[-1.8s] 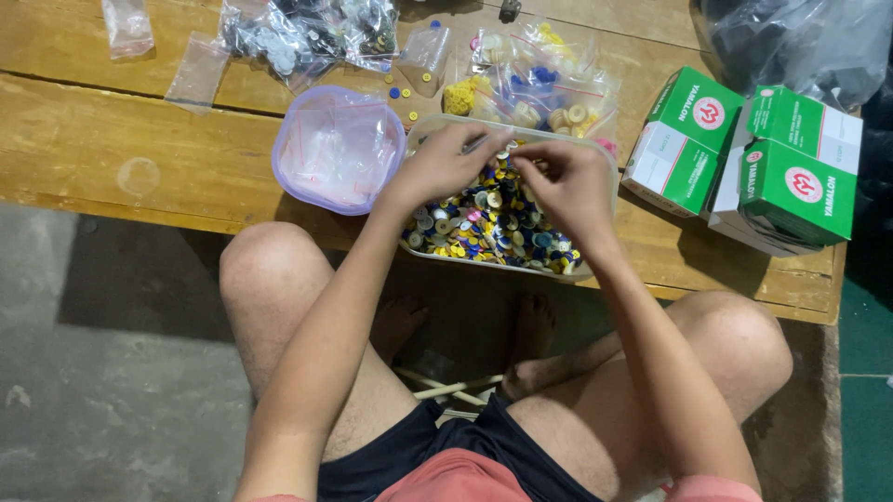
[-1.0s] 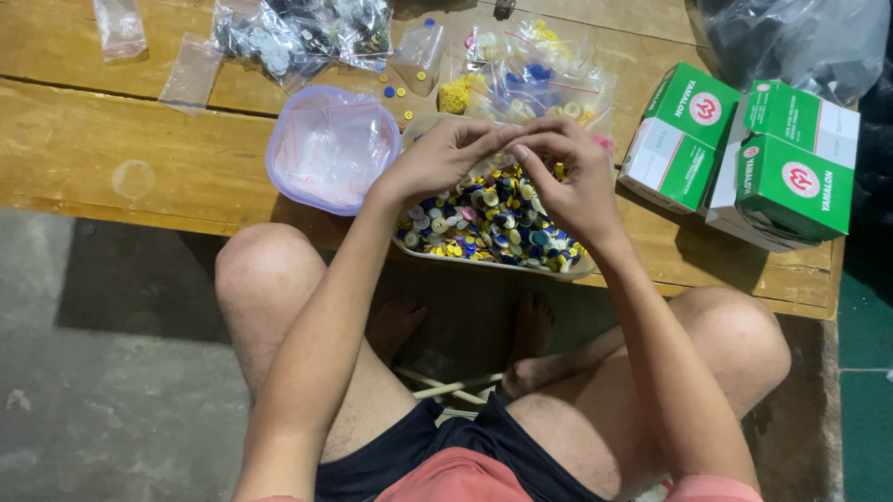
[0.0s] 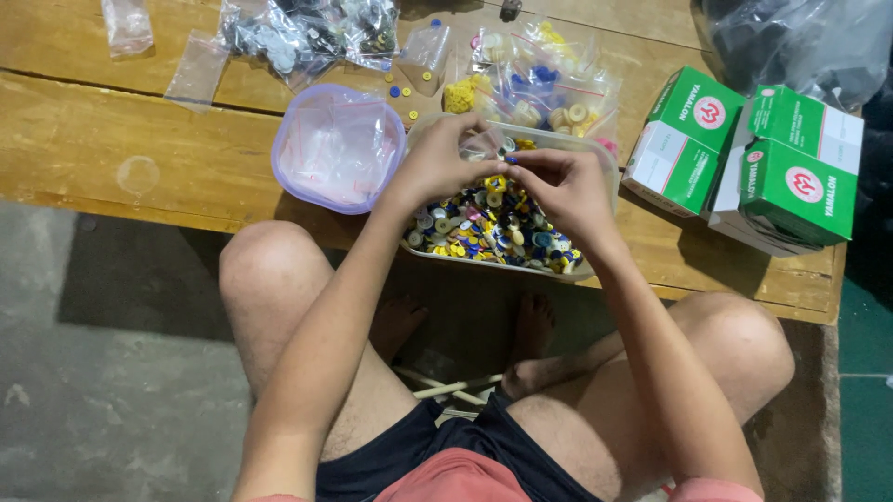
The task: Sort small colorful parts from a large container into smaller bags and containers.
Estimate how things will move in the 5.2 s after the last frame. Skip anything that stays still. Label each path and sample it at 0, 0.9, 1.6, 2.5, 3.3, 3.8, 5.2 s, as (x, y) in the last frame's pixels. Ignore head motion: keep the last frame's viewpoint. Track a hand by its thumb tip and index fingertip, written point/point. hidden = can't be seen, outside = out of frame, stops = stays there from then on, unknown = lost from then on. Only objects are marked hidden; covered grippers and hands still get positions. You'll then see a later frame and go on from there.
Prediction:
small clear zip bag: (480, 144) (476, 136) (501, 151) (490, 154) (466, 141) (470, 142) (494, 153)
left hand: (508, 170)/(501, 144) (508, 158)/(503, 132) (516, 139)/(518, 168) (508, 113)/(501, 164) (481, 180)/(466, 140) (492, 169)/(473, 147) (517, 141)/(523, 160)
right hand: (510, 169)/(505, 150) (520, 156)/(516, 151) (528, 139)/(525, 130) (542, 132)/(531, 125) (490, 196)/(492, 186) (502, 171)/(500, 165) (511, 155)/(508, 146)

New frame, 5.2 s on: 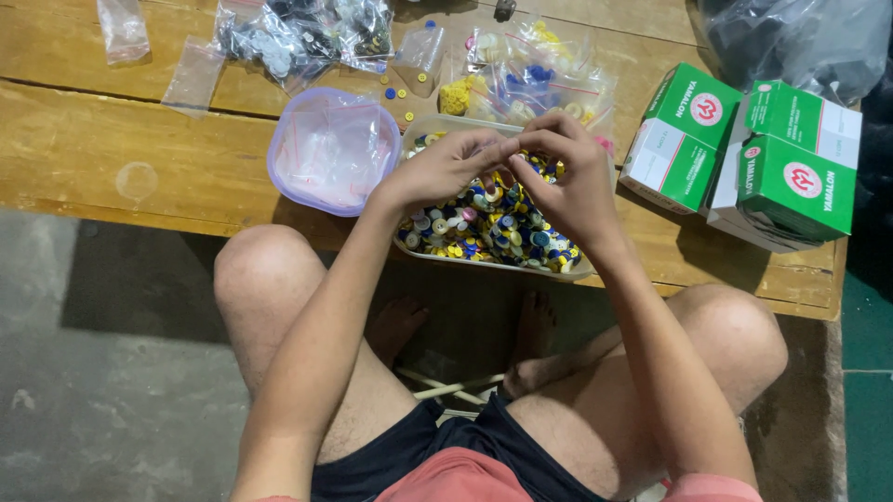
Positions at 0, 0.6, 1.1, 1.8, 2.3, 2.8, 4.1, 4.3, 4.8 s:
small clear zip bag: (491, 153) (487, 151) (456, 96) (495, 96) (506, 104) (493, 83) (484, 152) stops
left hand: (514, 141)/(520, 160) (488, 123)/(507, 143) (442, 66)/(479, 99) (483, 61)/(524, 79) (508, 86)/(528, 112) (484, 58)/(516, 79) (514, 191)/(497, 127) (518, 188)/(503, 128) (517, 187)/(505, 129)
right hand: (508, 155)/(504, 146) (526, 131)/(521, 120) (442, 211)/(443, 194) (511, 177)/(508, 176) (486, 171)/(485, 164) (476, 165)/(467, 163) (519, 148)/(525, 124) (514, 145)/(513, 121) (520, 140)/(505, 113)

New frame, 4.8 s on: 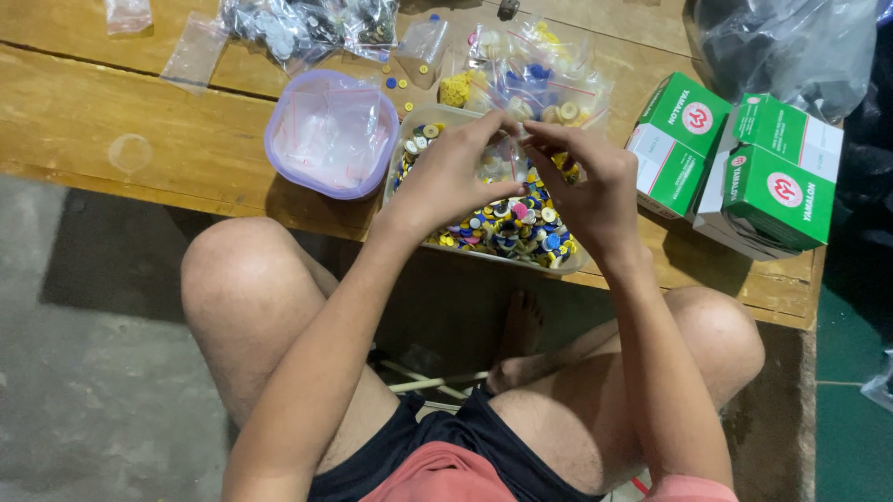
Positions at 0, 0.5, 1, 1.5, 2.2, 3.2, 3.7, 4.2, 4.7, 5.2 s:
small clear zip bag: (502, 158) (496, 98) (492, 91) (497, 95) (514, 146) (466, 99) (465, 94) (470, 97) (472, 97) (477, 103)
left hand: (528, 195)/(519, 138) (484, 78)/(514, 95) (475, 68)/(514, 102) (481, 71)/(516, 106) (551, 132)/(552, 139) (498, 86)/(496, 94) (491, 80)/(486, 79) (495, 84)/(490, 84) (496, 86)/(491, 84) (506, 97)/(494, 85)
right hand: (533, 149)/(522, 122) (542, 173)/(532, 162) (506, 193)/(507, 179) (497, 185)/(500, 175) (546, 136)/(541, 122) (507, 191)/(499, 176) (500, 201)/(498, 194) (506, 202)/(499, 198) (496, 199)/(485, 189) (482, 196)/(488, 194)

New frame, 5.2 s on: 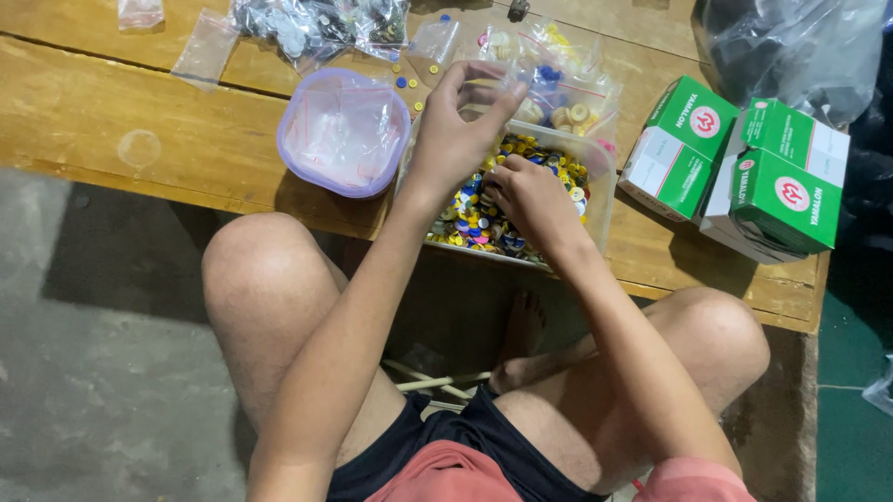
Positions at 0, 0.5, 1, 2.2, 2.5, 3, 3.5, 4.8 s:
small clear zip bag: (490, 95) (488, 97) (532, 138) (512, 116) (508, 112) (510, 109) (515, 119) (520, 121)
dark blue button: hidden hidden (572, 133) (556, 144) hidden hidden hidden hidden
left hand: (519, 89)/(506, 78) (529, 109)/(485, 67) (548, 165)/(547, 117) (530, 141)/(517, 86) (533, 132)/(496, 62) (537, 126)/(491, 68) (540, 139)/(502, 80) (542, 143)/(509, 87)
right hand: (489, 191)/(495, 189) (524, 144)/(516, 143) (573, 125)/(572, 127) (561, 145)/(554, 134) (557, 168)/(544, 158) (546, 179)/(545, 159) (547, 171)/(551, 168) (562, 142)/(556, 128)

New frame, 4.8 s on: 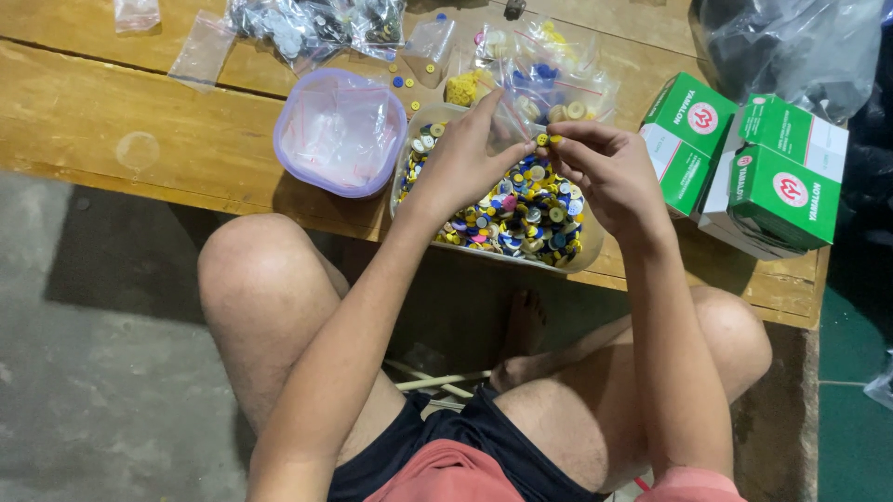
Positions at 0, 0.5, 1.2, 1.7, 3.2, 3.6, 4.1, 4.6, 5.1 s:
small clear zip bag: (512, 123) (520, 143) (516, 144) (509, 97) (548, 108) (535, 145) (568, 161) (512, 99) (517, 102)
left hand: (534, 145)/(501, 89) (529, 172)/(521, 111) (531, 173)/(522, 113) (536, 112)/(504, 62) (545, 82)/(568, 107) (568, 167)/(547, 109) (610, 183)/(605, 138) (500, 74)/(534, 90) (509, 76)/(539, 105)
right hand: (555, 143)/(548, 130) (548, 142)/(549, 125) (545, 141)/(548, 126) (538, 190)/(565, 202) (528, 212)/(531, 213) (589, 141)/(590, 137) (592, 143)/(585, 147) (517, 211)/(532, 216) (537, 182)/(517, 181)

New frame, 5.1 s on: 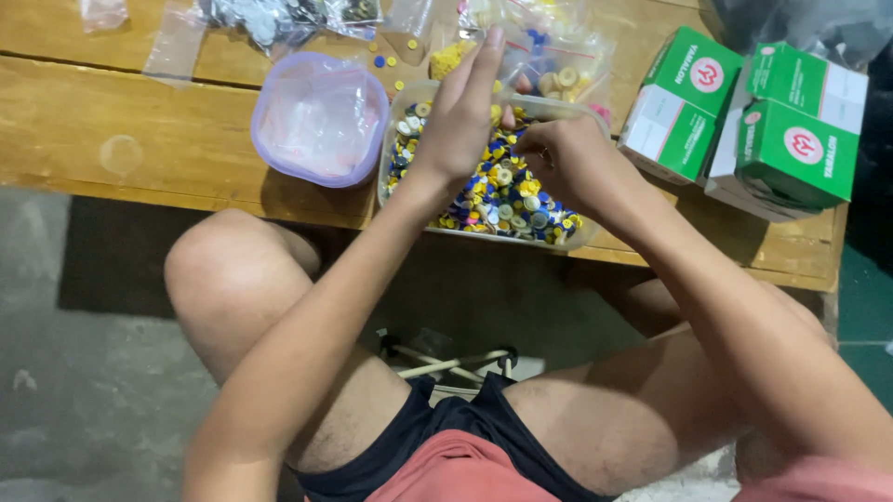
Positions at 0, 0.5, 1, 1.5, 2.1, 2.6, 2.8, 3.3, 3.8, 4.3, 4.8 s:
small clear zip bag: (508, 66) (508, 66) (514, 69) (515, 69) (522, 72) (518, 72) (521, 73) (518, 72) (528, 86) (548, 107) (516, 64)
small yellow button: hidden hidden hidden hidden hidden hidden hidden hidden (566, 104) (584, 97) hidden
left hand: (497, 36)/(532, 67) (497, 36)/(531, 72) (503, 40)/(534, 79) (503, 41)/(529, 80) (512, 45)/(529, 91) (507, 45)/(518, 96) (510, 46)/(527, 91) (508, 43)/(516, 93) (550, 87)/(539, 61) (581, 133)/(582, 72) (506, 34)/(528, 66)
right hand: (537, 153)/(516, 154) (544, 166)/(551, 175) (529, 182)/(541, 183) (512, 188)/(508, 189) (496, 197)/(505, 194) (513, 173)/(509, 174) (508, 181)/(500, 185) (504, 184)/(499, 179) (564, 116)/(565, 98) (593, 101)/(586, 90) (557, 154)/(546, 151)

